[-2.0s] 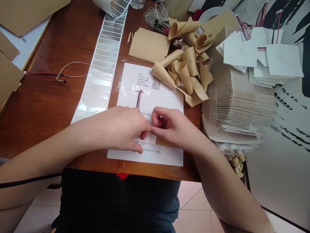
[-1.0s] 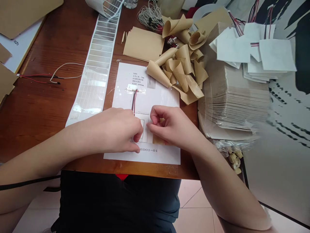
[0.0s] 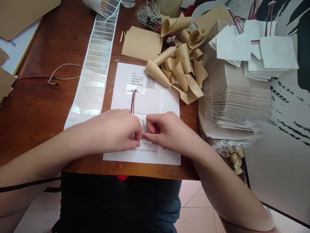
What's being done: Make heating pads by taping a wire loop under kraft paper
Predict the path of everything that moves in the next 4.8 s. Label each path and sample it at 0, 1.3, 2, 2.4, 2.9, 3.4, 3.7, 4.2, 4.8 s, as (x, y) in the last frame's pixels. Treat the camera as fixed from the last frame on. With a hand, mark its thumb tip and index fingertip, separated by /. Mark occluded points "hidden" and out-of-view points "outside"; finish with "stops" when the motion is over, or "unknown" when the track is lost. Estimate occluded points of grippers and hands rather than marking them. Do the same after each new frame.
left hand: (136, 141)/(134, 147) (133, 136)/(131, 140) (131, 133)/(126, 136) (131, 132)/(127, 136) (131, 133)/(127, 136) (129, 135)/(126, 138) (128, 136)/(125, 138) stops

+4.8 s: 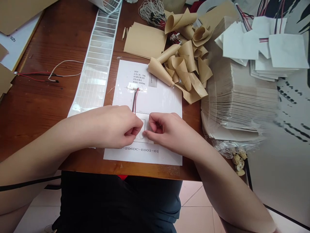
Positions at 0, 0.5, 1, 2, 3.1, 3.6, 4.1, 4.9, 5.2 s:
left hand: (129, 136)/(125, 139) (131, 134)/(128, 136) (135, 130)/(131, 134) (135, 129)/(133, 132) (138, 127)/(135, 127) (138, 126)/(134, 127) (137, 125)/(133, 127) (139, 122)/(138, 123) (141, 122)/(139, 122)
right hand: (147, 134)/(157, 133) (146, 137)/(156, 133) (147, 136)/(155, 134) (146, 134)/(158, 135) (145, 131)/(154, 130) (143, 134)/(151, 133) (143, 133)/(152, 133) (149, 129)/(149, 130) (145, 125)/(143, 126)

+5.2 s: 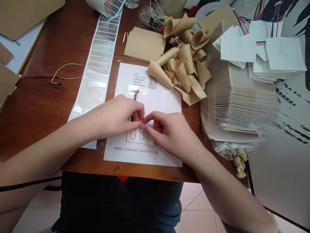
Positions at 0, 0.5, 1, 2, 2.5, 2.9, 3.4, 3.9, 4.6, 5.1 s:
right hand: (145, 127)/(143, 127) (143, 128)/(143, 130) (145, 128)/(145, 131) (147, 127)/(149, 128) (142, 132)/(151, 134) (141, 140)/(138, 146) (143, 135)/(139, 141) (144, 135)/(146, 144) (145, 135)/(146, 144) (145, 138)/(145, 146)

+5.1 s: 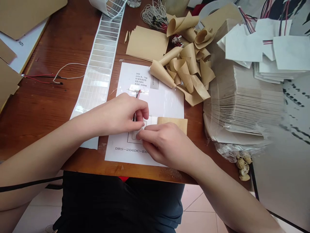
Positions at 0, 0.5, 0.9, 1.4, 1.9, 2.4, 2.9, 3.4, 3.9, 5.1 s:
left hand: (140, 123)/(142, 123) (138, 123)/(142, 123) (139, 122)/(143, 122) (137, 122)/(143, 122) (138, 118)/(139, 120) (136, 127)/(136, 125) stops
right hand: (147, 138)/(146, 147) (146, 139)/(142, 147) (156, 131)/(149, 138) (155, 123)/(150, 123) (151, 124)/(150, 126) (148, 126)/(148, 126) (146, 129)/(149, 129) (146, 129)/(151, 130) (145, 140)/(145, 148) (145, 139)/(142, 145)

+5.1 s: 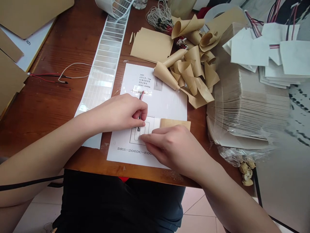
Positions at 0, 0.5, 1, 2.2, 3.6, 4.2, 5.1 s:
white heating wire with red and black leads: (140, 130) (140, 130) (140, 129) (140, 129) (145, 136) (145, 136) (139, 130)
kraft backing paper sheet: (175, 124) (175, 124) hidden hidden (162, 140) (162, 140) (171, 137)
left hand: (143, 124)/(139, 123) (143, 124)/(140, 122) (139, 138)/(138, 126) (136, 134)/(137, 128) (145, 125)/(147, 124) (147, 126)/(149, 127) (143, 107)/(143, 108)
right hand: (148, 140)/(144, 146) (147, 145)/(143, 151) (158, 124)/(151, 127) (148, 133)/(149, 130) (156, 125)/(163, 131) (154, 128)/(164, 132) (162, 123)/(170, 121)

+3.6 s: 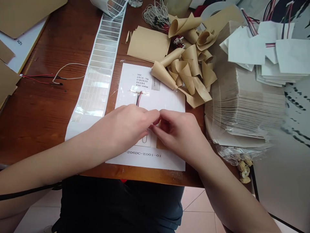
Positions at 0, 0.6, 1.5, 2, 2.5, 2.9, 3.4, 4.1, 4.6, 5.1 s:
white heating wire with red and black leads: (144, 138) (144, 138) (138, 132) stops
kraft backing paper sheet: (161, 141) (161, 141) (170, 137) (181, 139) (251, 109) (231, 57) (205, 44) stops
left hand: (144, 126)/(146, 126) (145, 127)/(148, 129) (141, 109)/(141, 110) (125, 135)/(131, 115) (124, 136)/(130, 117) (130, 129)/(129, 116) (96, 88)/(95, 81) (84, 125)/(80, 115) (88, 124)/(73, 105) (90, 127)/(83, 104)
right hand: (155, 125)/(161, 132) (153, 129)/(163, 133) (161, 124)/(169, 121) (174, 129)/(187, 132) (251, 100)/(271, 105) (229, 66)/(256, 53) (194, 75)/(196, 73) (158, 98)/(157, 101) (100, 123)/(86, 117) (92, 123)/(93, 126)

